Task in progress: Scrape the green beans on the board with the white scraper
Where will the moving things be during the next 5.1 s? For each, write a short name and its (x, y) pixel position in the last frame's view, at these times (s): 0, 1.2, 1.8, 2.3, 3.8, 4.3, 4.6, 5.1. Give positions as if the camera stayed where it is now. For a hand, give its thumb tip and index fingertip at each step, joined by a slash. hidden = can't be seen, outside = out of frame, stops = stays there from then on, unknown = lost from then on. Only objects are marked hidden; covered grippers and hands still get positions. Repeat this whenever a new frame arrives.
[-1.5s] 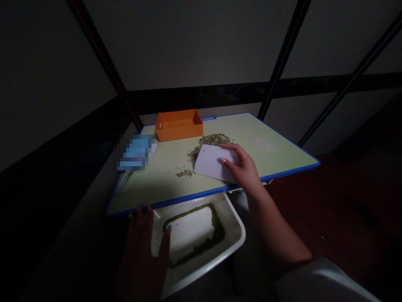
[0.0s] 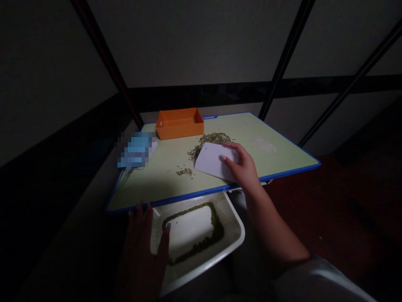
white plastic scraper: (217, 161) (216, 163) (215, 164) (216, 163) (212, 165) (209, 171) (210, 177) (213, 164)
right hand: (223, 157)/(222, 147) (223, 159)/(222, 149) (222, 159)/(222, 149) (222, 159)/(222, 149) (218, 162)/(217, 150) (215, 169)/(213, 156) (215, 174)/(211, 160) (220, 160)/(222, 147)

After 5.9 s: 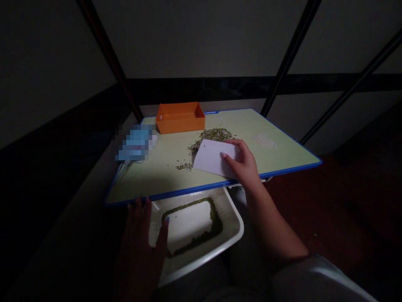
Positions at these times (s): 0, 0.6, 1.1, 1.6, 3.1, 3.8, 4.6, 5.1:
white plastic scraper: (217, 158) (217, 157) (214, 157) (213, 157) (211, 168) (214, 159) (214, 160) (211, 163)
right hand: (223, 154)/(226, 144) (223, 154)/(226, 143) (220, 154)/(223, 142) (219, 154)/(221, 143) (217, 165)/(218, 151) (221, 155)/(224, 144) (221, 156)/(222, 145) (216, 160)/(218, 147)

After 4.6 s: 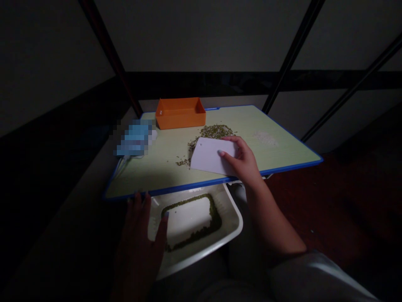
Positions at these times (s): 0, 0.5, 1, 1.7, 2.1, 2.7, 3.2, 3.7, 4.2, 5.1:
white plastic scraper: (214, 156) (210, 159) (204, 166) (206, 160) (219, 153) (215, 155) (223, 152) (222, 153) stops
right hand: (221, 153)/(223, 141) (216, 157)/(218, 143) (213, 165)/(211, 147) (215, 158)/(215, 144) (227, 151)/(229, 139) (223, 152)/(225, 140) (231, 149)/(235, 137) (230, 150)/(233, 138) stops

